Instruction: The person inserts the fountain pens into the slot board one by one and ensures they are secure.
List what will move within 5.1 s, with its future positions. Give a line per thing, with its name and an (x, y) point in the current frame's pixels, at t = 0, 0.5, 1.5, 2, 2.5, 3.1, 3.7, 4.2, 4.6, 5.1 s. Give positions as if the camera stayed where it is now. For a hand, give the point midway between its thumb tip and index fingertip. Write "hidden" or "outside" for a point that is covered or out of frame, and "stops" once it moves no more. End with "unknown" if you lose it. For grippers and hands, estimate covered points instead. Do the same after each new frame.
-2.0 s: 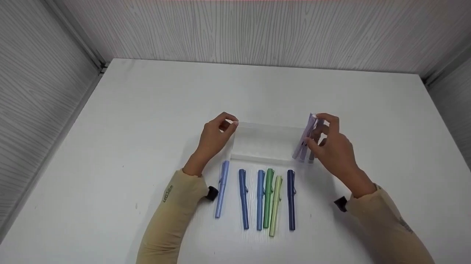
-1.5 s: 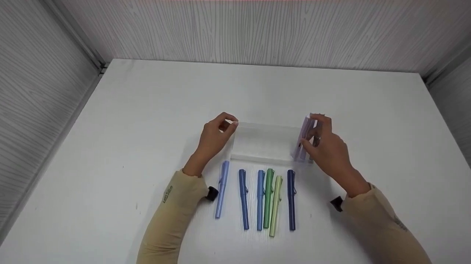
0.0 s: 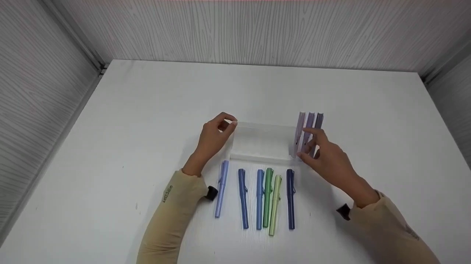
navy fountain pen: (291, 199) (291, 199) (291, 199) (291, 199) (291, 199) (291, 199) (295, 197) (300, 190) (301, 175) (299, 167)
right hand: (297, 140) (294, 151) (292, 174) (290, 178) (288, 179) (288, 179) (291, 176) (294, 168) (298, 154) (299, 147)

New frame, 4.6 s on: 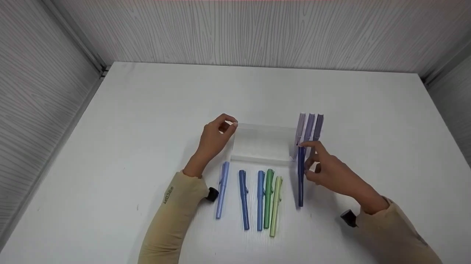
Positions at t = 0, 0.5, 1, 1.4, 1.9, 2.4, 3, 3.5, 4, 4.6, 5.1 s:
navy fountain pen: (301, 176) (299, 168) (300, 161) (300, 152) (298, 141) (295, 137) (295, 136) (293, 137) stops
right hand: (298, 156) (299, 149) (301, 142) (304, 135) (303, 126) (299, 124) (298, 124) (294, 124) (292, 124) stops

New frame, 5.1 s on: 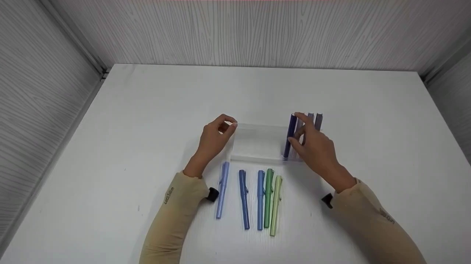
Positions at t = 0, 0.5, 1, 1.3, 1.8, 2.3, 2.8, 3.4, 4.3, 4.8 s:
right hand: (289, 123) (291, 122) (290, 131) (288, 139) (284, 152) (281, 168) (278, 178) (276, 185) (277, 185) (277, 180)

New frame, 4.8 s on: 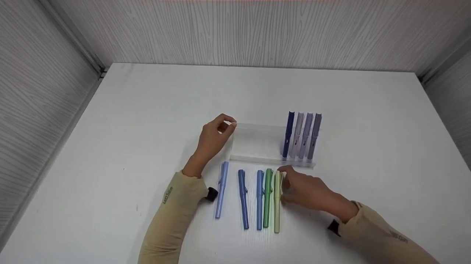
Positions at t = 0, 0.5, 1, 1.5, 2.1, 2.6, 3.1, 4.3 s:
pale lime fountain pen: (277, 202) (280, 193) (282, 184) (287, 175) (286, 155) (283, 148) (286, 139) (284, 134)
right hand: (276, 180) (277, 171) (280, 163) (286, 153) (290, 136) (289, 130) (291, 124) (287, 119)

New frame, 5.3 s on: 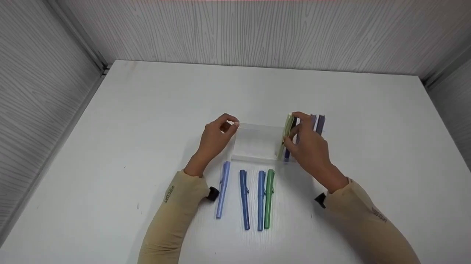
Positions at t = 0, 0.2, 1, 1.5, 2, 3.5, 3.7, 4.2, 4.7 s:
right hand: (286, 122) (285, 123) (283, 122) (284, 125) (284, 130) (273, 164) (272, 169) (269, 176) (269, 179)

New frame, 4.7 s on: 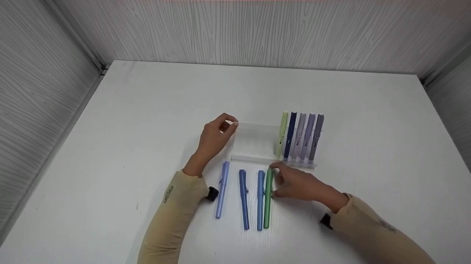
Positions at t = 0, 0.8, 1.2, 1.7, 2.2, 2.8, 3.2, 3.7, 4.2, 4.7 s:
green fountain pen: (269, 198) (268, 198) (268, 198) (270, 193) (272, 189) (275, 176) (278, 166) (279, 156) (281, 143) (281, 137)
right hand: (268, 179) (267, 178) (268, 177) (268, 172) (266, 167) (274, 155) (279, 147) (281, 140) (283, 129) (284, 123)

